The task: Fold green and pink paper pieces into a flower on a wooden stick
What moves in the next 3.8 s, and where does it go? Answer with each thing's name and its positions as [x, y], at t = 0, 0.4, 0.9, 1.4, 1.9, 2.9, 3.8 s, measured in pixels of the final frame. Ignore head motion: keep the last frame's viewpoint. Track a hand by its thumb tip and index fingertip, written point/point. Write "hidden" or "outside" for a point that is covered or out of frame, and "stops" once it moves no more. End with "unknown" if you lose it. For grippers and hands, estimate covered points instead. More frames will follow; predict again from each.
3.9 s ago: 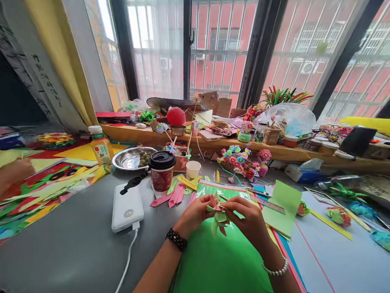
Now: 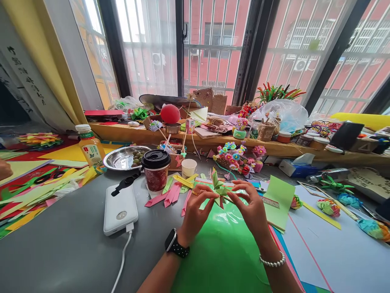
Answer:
green and pink paper flower: [219, 190] [221, 188] [218, 187] [221, 193] [218, 194] [219, 204] [219, 203]
left hand: [215, 199]/[220, 197] [215, 197]/[217, 194] [218, 196]/[218, 198] [223, 202]/[221, 205] [223, 205]/[212, 179] [217, 214]/[215, 193] [221, 215]/[222, 190]
right hand: [230, 193]/[231, 193] [229, 193]/[229, 195] [225, 197]/[225, 195] [228, 194]/[228, 196] [224, 198]/[225, 200] [222, 214]/[220, 191] [222, 207]/[220, 193]

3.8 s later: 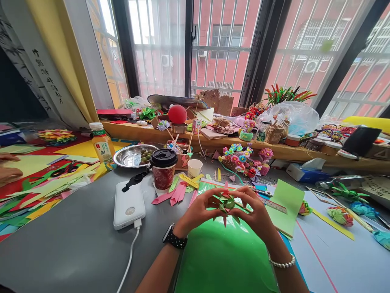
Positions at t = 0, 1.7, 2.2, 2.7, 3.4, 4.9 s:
green and pink paper flower: [225, 203] [217, 192] [217, 193] [216, 195] [221, 198] [222, 201]
thin wooden stick: hidden [255, 214] [253, 211] [248, 209] [262, 220] [267, 222]
left hand: [227, 215]/[228, 191] [220, 197]/[217, 185] [222, 199]/[218, 183] [224, 202]/[218, 188] [227, 208]/[221, 193] [228, 210]/[227, 189]

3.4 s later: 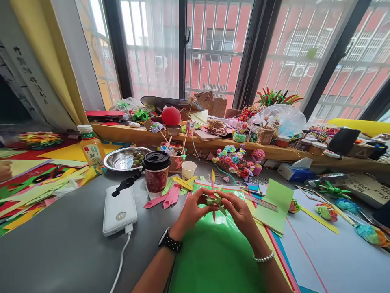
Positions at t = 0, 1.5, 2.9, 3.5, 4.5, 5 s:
left hand: [220, 209]/[214, 195] [221, 212]/[220, 191] [221, 211]/[221, 193] [219, 208]/[213, 183] [224, 208]/[216, 193] [219, 202]/[213, 192]
right hand: [224, 200]/[216, 192] [229, 199]/[220, 197] [223, 206]/[223, 196] [216, 205]/[215, 203] [224, 201]/[224, 202] [227, 200]/[227, 199]

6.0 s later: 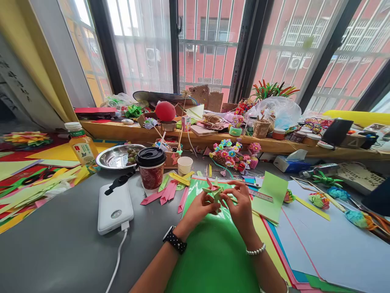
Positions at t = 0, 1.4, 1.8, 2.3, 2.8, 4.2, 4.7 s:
green and pink paper flower: [215, 195] [220, 197] [217, 195] [215, 198] [214, 200] [210, 204] [210, 206]
thin wooden stick: hidden hidden hidden hidden hidden [235, 202] [228, 188]
left hand: [222, 205]/[218, 192] [216, 203]/[212, 177] [217, 204]/[217, 185] [218, 208]/[219, 191] [215, 206]/[220, 192] [214, 209]/[214, 194] [195, 184]/[197, 178]
right hand: [223, 193]/[222, 195] [218, 202]/[219, 187] [218, 202]/[217, 187] [217, 206]/[215, 192] [217, 206]/[215, 194] [242, 202]/[241, 199] [236, 193]/[236, 195]

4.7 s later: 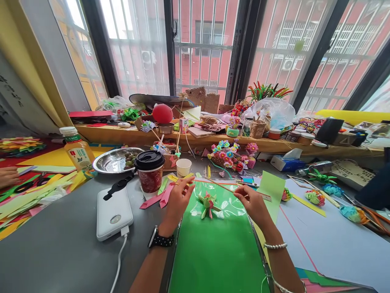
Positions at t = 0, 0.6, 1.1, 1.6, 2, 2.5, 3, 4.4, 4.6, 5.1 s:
thin wooden stick: [227, 189] [224, 197] [223, 206] [226, 206] [228, 206] [228, 207] [227, 204] [218, 205] stops
left hand: [195, 186]/[196, 180] [195, 192]/[197, 193] [207, 204]/[212, 202] [211, 205]/[215, 205] [211, 204]/[213, 203] [210, 201]/[213, 203] [212, 200]/[214, 202] [197, 182]/[211, 186] [197, 182]/[212, 183] [210, 191]/[210, 184]
right hand: [235, 193]/[235, 196] [227, 198]/[226, 200] [220, 205]/[219, 207] [218, 206]/[215, 205] [217, 205]/[212, 203] [216, 204]/[214, 204] [215, 200]/[216, 203] [216, 204]/[215, 207] stops

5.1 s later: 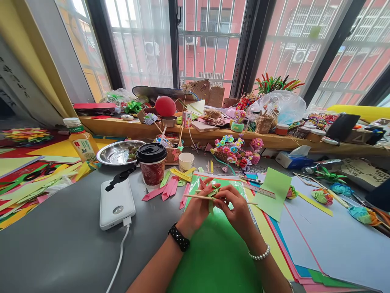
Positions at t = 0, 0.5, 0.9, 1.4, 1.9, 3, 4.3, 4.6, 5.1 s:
thin wooden stick: [219, 199] [220, 200] [221, 199] [223, 200] [223, 201] [222, 200] [227, 200] stops
left hand: [212, 185]/[212, 178] [214, 185]/[213, 185] [211, 184]/[212, 182] [210, 183]/[210, 181] [209, 183]/[209, 182] [211, 186]/[212, 181] [209, 185]/[210, 181] [208, 183]/[212, 184] [211, 185]/[214, 188]

